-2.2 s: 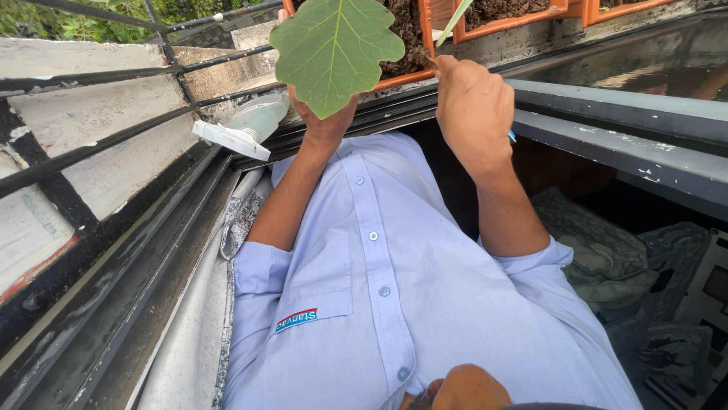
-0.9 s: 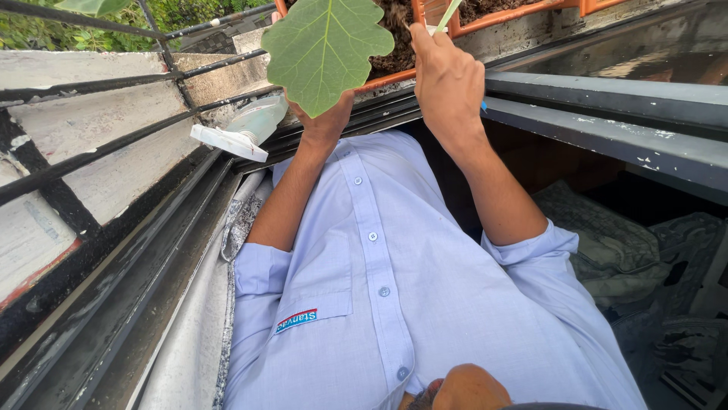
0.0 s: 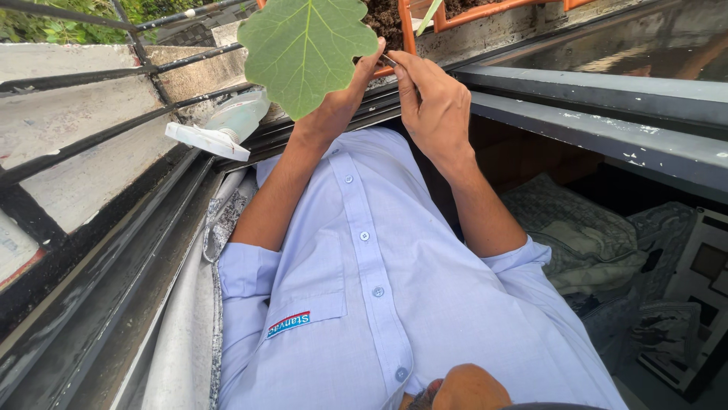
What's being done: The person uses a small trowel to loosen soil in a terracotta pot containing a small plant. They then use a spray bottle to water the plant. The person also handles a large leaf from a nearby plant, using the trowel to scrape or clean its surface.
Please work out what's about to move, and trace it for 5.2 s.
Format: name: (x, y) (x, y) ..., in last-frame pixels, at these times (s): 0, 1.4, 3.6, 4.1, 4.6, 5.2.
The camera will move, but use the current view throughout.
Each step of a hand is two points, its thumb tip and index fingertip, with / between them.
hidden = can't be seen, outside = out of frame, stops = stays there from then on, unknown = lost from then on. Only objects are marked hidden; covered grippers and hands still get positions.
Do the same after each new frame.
small metal trowel with blue handle: (398, 67) (423, 62) hidden hidden hidden hidden
left hand: (370, 69)/(381, 39) (337, 71)/(334, 59) (337, 66)/(334, 56) (336, 64)/(333, 51) (335, 65)/(335, 54) (332, 62)/(330, 51)
right hand: (397, 67)/(395, 51) (422, 56)/(422, 50) unknown

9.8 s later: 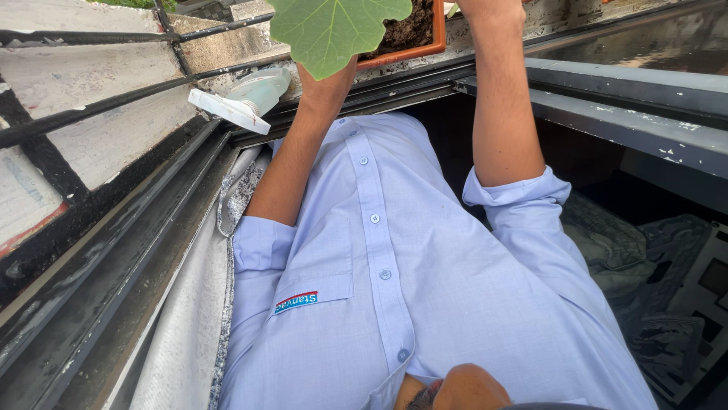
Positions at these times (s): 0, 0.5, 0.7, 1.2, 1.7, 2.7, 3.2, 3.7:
left hand: (352, 39)/(354, 33) (355, 38)/(355, 33) (356, 37)/(355, 31) (358, 40)/(358, 30) (383, 45)/(406, 11) (334, 49)/(334, 50) (359, 60)/(359, 37) (365, 58)/(355, 44)

